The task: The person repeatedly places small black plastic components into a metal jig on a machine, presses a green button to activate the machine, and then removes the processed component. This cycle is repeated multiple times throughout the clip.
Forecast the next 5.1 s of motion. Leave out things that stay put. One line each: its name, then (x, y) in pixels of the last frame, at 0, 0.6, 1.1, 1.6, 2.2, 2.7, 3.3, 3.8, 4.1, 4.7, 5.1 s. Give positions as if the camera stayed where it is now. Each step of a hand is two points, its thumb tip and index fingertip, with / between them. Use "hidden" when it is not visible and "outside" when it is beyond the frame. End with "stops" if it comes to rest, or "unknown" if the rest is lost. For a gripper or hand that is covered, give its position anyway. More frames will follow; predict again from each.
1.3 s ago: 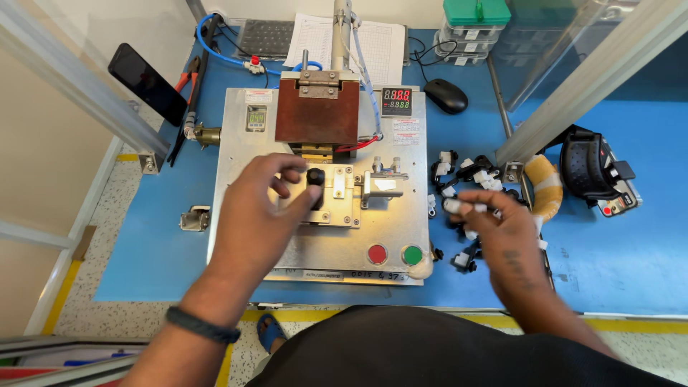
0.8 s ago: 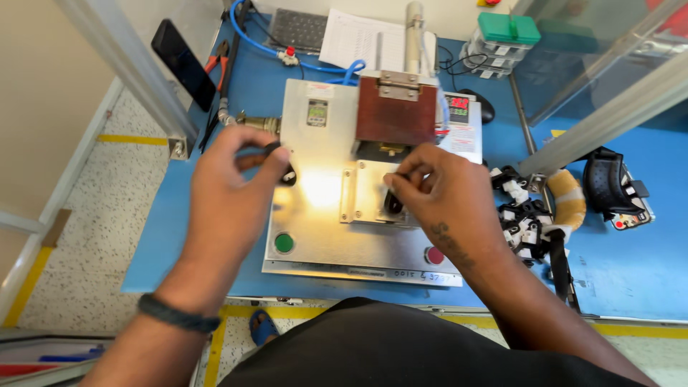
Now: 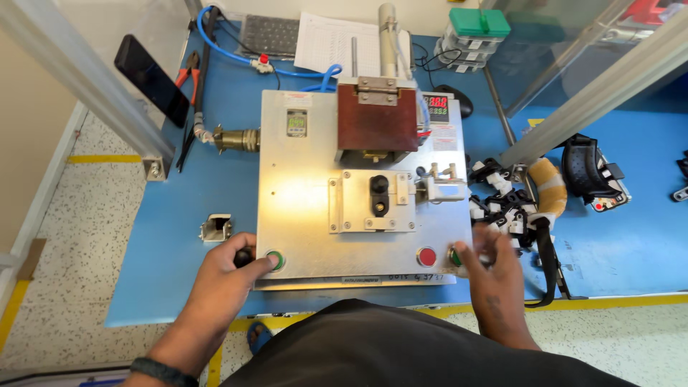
small black plastic component: (244, 258) (246, 262) (253, 262) (259, 255) (255, 258) (242, 261) (226, 235) (226, 245) (226, 250) (227, 261) (238, 259)
small black plastic component: (378, 196) (378, 196) (380, 194) (383, 197) (384, 195) (378, 195) (378, 195) (378, 188) (333, 138) (249, 262) (248, 253)
small black plastic component: hidden hidden hidden hidden hidden hidden hidden (487, 172) (401, 167) (384, 196) (379, 197)
left hand: (277, 258)/(275, 257) (286, 271)/(272, 251) (288, 274)/(276, 249) (293, 275)/(288, 244) (289, 276)/(282, 246) (272, 263)/(270, 256) (265, 233)/(243, 212) (385, 195)/(370, 176) (367, 144)/(345, 135) (265, 259)/(252, 253) (280, 264)/(269, 257)
right hand: (463, 239)/(473, 233) (452, 223)/(465, 200) (382, 200)/(381, 191) (388, 189)/(386, 190) (406, 201)/(403, 193) (458, 263)/(461, 255) (497, 218)/(502, 206) (513, 172)/(504, 160) (411, 170)/(409, 152) (388, 232)/(384, 202) (463, 258)/(469, 251)

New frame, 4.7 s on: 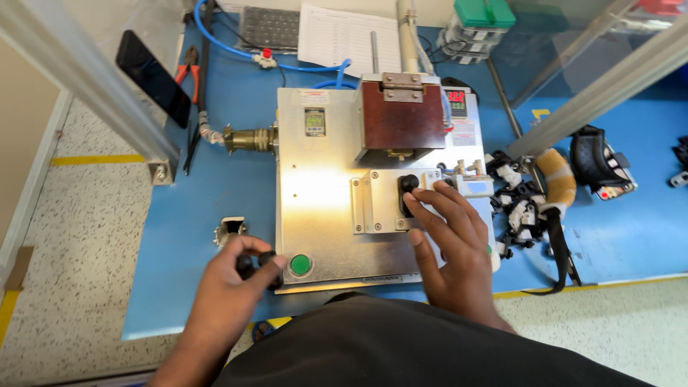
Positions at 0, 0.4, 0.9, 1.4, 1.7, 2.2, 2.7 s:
small black plastic component: (245, 266) (256, 263) (247, 261) (216, 264) (217, 274) (238, 260) (254, 266)
small black plastic component: (269, 267) (267, 257) (260, 257) (237, 245) (235, 258) (262, 250) (270, 262)
left hand: (285, 262)/(270, 256) (300, 266)/(287, 259) (290, 268)/(276, 258) (256, 239)/(245, 232) (254, 252)/(250, 247) (284, 252)/(275, 253) (303, 271)/(289, 260)
right hand: (415, 232)/(410, 201) (482, 253)/(486, 244) (477, 243)/(482, 230) (407, 200)/(411, 192) (412, 194)/(412, 193) (414, 176)/(415, 179) (432, 208)/(427, 199)

